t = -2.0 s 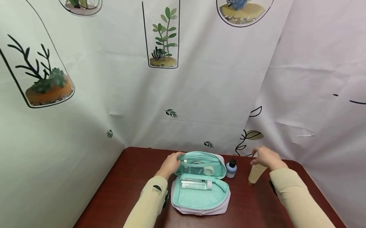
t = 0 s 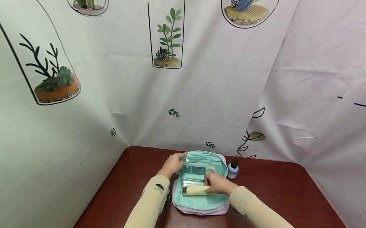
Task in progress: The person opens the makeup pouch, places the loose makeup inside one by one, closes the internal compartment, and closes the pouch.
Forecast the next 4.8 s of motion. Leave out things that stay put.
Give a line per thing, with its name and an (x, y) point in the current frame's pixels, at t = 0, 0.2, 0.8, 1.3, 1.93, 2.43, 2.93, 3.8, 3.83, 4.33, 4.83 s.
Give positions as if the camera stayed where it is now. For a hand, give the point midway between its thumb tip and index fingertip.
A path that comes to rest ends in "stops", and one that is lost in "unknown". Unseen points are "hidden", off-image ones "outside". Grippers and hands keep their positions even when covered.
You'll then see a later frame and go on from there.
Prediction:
blue bottle with black cap: (233, 170) (233, 170) (233, 170) (233, 170) (235, 173) (224, 181) (198, 197) (194, 201) (194, 201) (202, 199) (202, 199)
right hand: (205, 192) (206, 194) (205, 193) (232, 160) (235, 171) (224, 175) (204, 195) (202, 207) (202, 207) (222, 163) (223, 162)

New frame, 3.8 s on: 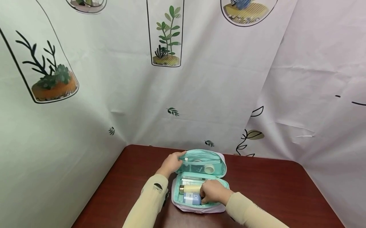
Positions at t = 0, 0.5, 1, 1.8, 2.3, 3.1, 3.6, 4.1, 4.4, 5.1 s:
blue bottle with black cap: (193, 199) (201, 197) stops
right hand: (201, 205) (221, 162) stops

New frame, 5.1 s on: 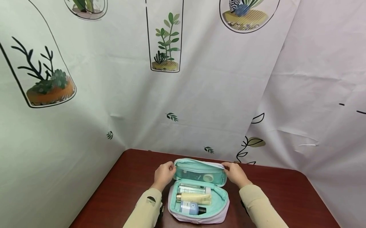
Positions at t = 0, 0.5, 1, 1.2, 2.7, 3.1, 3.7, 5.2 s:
pink makeup pouch with mint lining: (199, 193) (199, 193) (199, 193) (199, 194) (198, 199) stops
left hand: (171, 171) (170, 171) (167, 168) (169, 171) (181, 182) (198, 202) stops
right hand: (220, 170) (220, 173) (221, 184) (221, 184) (222, 193) (222, 186) (217, 190) outside

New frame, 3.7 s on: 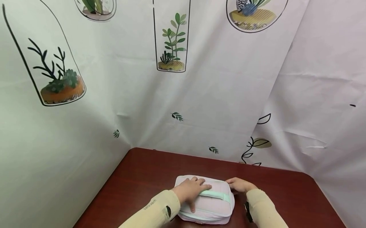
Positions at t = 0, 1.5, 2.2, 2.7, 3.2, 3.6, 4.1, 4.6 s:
pink makeup pouch with mint lining: (205, 199) (204, 200) (205, 197) (207, 192) (209, 190) stops
left hand: (202, 203) (202, 201) (203, 199) (206, 187) (202, 196) (205, 195) stops
right hand: (222, 190) outside (198, 226) (226, 197) (225, 176) (230, 184) (231, 214) outside

